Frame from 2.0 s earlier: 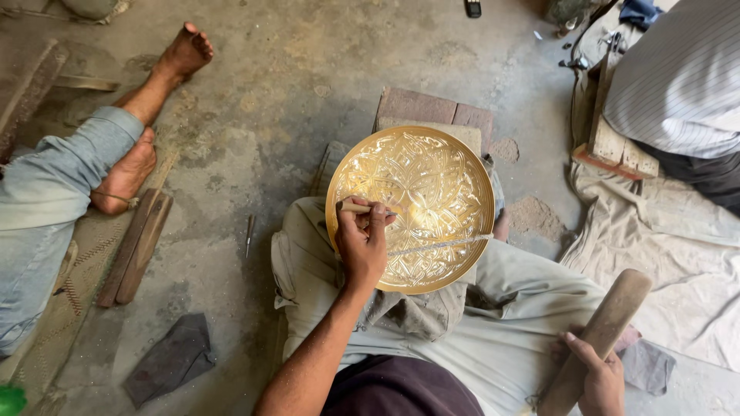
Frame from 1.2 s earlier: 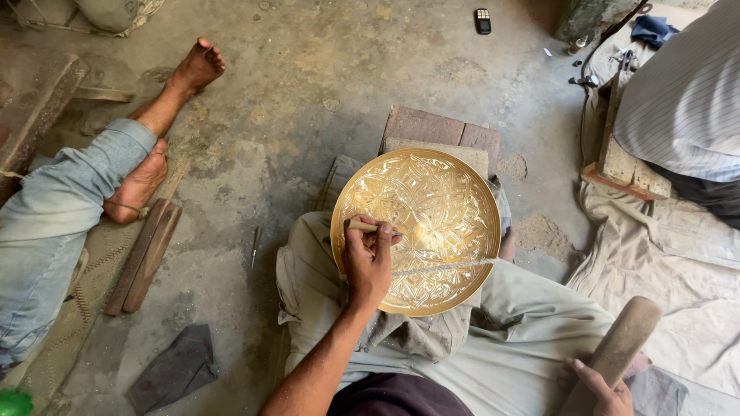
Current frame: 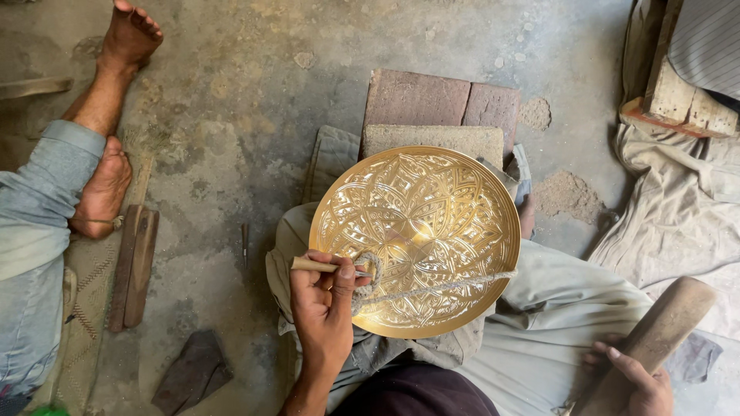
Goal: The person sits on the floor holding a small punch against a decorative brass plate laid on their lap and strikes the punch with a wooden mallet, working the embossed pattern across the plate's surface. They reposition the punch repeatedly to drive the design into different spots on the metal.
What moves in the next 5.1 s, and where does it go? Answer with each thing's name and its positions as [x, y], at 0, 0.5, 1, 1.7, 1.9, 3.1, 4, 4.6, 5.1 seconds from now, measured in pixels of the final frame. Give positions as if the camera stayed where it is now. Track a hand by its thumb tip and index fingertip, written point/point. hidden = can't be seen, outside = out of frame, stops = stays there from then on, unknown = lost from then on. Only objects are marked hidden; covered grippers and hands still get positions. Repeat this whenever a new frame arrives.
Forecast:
small punch: [325, 267] [306, 270] [257, 228] [275, 221] stops
left hand: [347, 269]/[334, 260] [327, 268]/[313, 259] [272, 211]/[273, 215] [284, 207]/[283, 218] stops

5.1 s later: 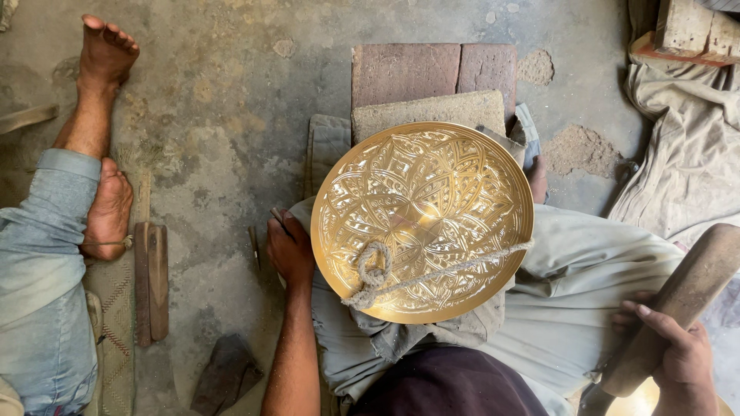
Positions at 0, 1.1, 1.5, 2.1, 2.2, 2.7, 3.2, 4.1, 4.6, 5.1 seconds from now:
small punch: [282, 223] [285, 226] [286, 230] [335, 273] [377, 253] [403, 241] [396, 239] hidden hidden hidden
flat wooden mallet: [672, 311] [678, 314] [675, 323] [677, 316] [660, 316] [623, 230] [570, 233] [528, 225] [543, 230] [551, 233]
left hand: [287, 207]/[289, 220] [289, 211]/[290, 221] [290, 212]/[290, 223] [345, 272]/[343, 265] [398, 259]/[384, 254] [423, 241]/[409, 237] [414, 240]/[404, 238] [415, 243]/[403, 239] [422, 237]/[411, 229] [426, 242]/[413, 230]
right hand: [644, 306]/[635, 296] [650, 308]/[641, 298] [651, 310]/[642, 301] [640, 319]/[646, 302] [635, 321]/[649, 302] [628, 246]/[646, 194] [571, 222]/[552, 178] [508, 231]/[478, 190] [539, 232]/[489, 189] [563, 240]/[523, 199]

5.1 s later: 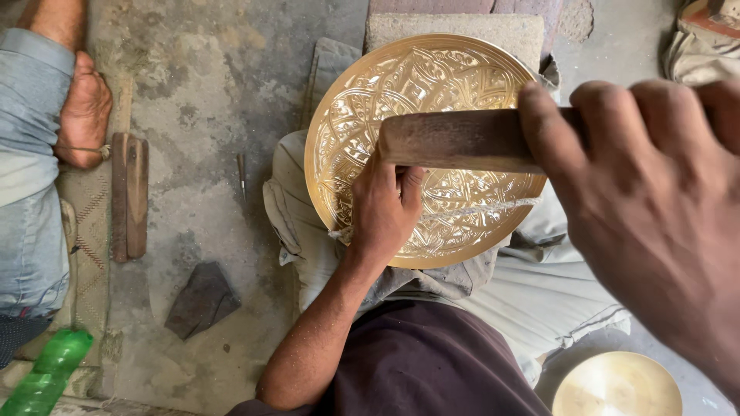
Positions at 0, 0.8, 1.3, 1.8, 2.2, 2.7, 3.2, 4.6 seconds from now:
small punch: hidden [390, 98] [378, 123] [388, 107] [463, 104] [464, 115] [418, 128] [451, 149]
flat wooden mallet: [572, 139] [634, 204] [608, 107] [525, 85] [638, 138] [594, 161] [624, 160] [587, 157]
left hand: [423, 162]/[411, 147] [404, 111]/[391, 97] [397, 127]/[384, 124] [404, 118]/[395, 108] [455, 127]/[472, 86] [456, 134]/[472, 105] [435, 142]/[421, 118] [443, 162]/[457, 143]
right hand: [584, 150]/[551, 91] [587, 225]/[619, 215] [580, 132]/[618, 89] [532, 109]/[543, 47] [590, 166]/[636, 135] [596, 169]/[604, 139] [615, 182]/[639, 149] [600, 169]/[604, 134]

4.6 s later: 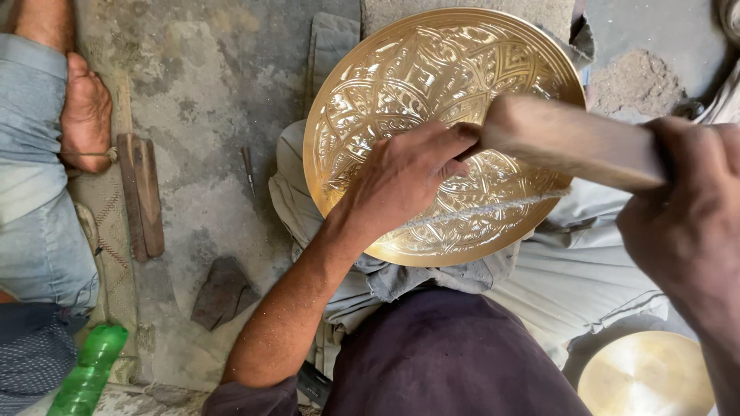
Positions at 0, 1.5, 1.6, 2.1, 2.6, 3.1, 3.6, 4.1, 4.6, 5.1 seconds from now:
small punch: [468, 149] [438, 105] [450, 117] [468, 134] [464, 136] hidden hidden hidden hidden [406, 80]
flat wooden mallet: [636, 157] [702, 156] [701, 155] [699, 152] [640, 157] [583, 119] [538, 114] [522, 124] [559, 121] outside
left hand: [460, 164]/[476, 142] [447, 128]/[443, 100] [456, 142]/[453, 113] [457, 154]/[476, 121] [455, 151]/[471, 122] [436, 150]/[429, 126] [419, 158]/[404, 148] [408, 165]/[398, 160] [428, 160]/[414, 161] [423, 92]/[407, 70]
right hand: [651, 170]/[659, 130] [636, 184]/[646, 174] [630, 190]/[637, 187] [630, 189]/[682, 140] [630, 173]/[664, 123] [634, 129]/[629, 77] [597, 123]/[550, 77] [576, 136]/[531, 70] [609, 146]/[568, 87] [645, 43]/outside

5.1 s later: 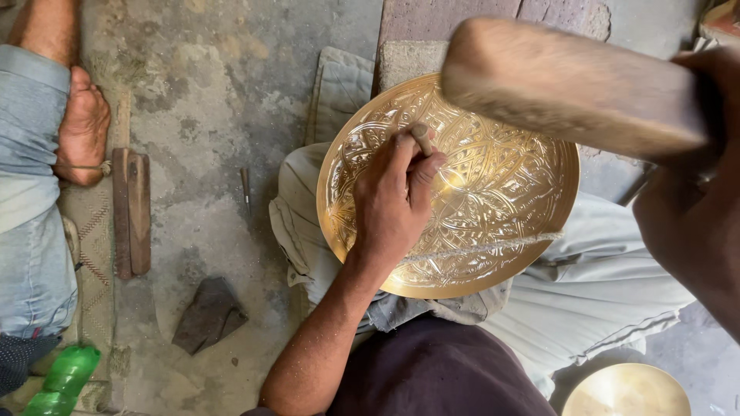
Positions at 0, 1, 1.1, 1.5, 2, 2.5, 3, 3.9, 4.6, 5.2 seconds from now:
small punch: [425, 143] hidden hidden hidden hidden [465, 163] [495, 161] [474, 142] [475, 150] [466, 151]
flat wooden mallet: [647, 106] [549, 104] [552, 114] [562, 118] [564, 119] [621, 142] [664, 197] [635, 148] [661, 144] [629, 136]
left hand: [441, 155]/[428, 134] [443, 164]/[428, 165] [443, 168]/[430, 163] [441, 168]/[430, 168] [449, 167]/[434, 177] [473, 175]/[466, 158] [477, 179]/[489, 159] [467, 161]/[482, 132] [458, 161]/[473, 144] [457, 172]/[462, 148]
right hand: [637, 137]/[660, 88] [551, 114]/[555, 62] [546, 119]/[559, 66] [591, 129]/[568, 72] [601, 134]/[588, 71] [647, 148]/[655, 106] [643, 205]/[656, 178] [648, 168]/[643, 136] [632, 176]/[627, 136] [623, 169]/[628, 127]

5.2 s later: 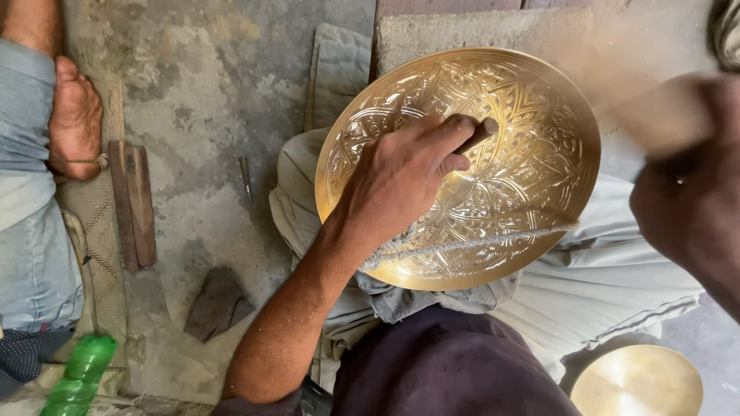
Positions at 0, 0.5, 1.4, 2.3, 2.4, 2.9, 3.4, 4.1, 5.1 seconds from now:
small punch: [475, 138] [430, 153] [279, 175] [357, 308] [353, 311] [402, 236] [480, 127] [466, 144] [442, 173]
flat wooden mallet: [665, 116] [596, 106] [700, 198] [605, 390] [600, 385] [624, 342] outside [661, 97] [648, 124]
left hand: [465, 161]/[470, 135] [445, 159]/[435, 138] [312, 172]/[299, 171] [382, 318]/[363, 317] [376, 321]/[360, 319] [418, 250]/[403, 229] [495, 146]/[478, 117] [487, 150]/[468, 140] [478, 162]/[459, 152]
right hand: [656, 153]/[665, 105] [634, 123]/[606, 60] [639, 242]/[702, 211] [577, 385]/[599, 375] [574, 381]/[597, 370] [594, 339]/[613, 328] [728, 197]/outside [718, 108]/[695, 36] [693, 131]/[684, 56]

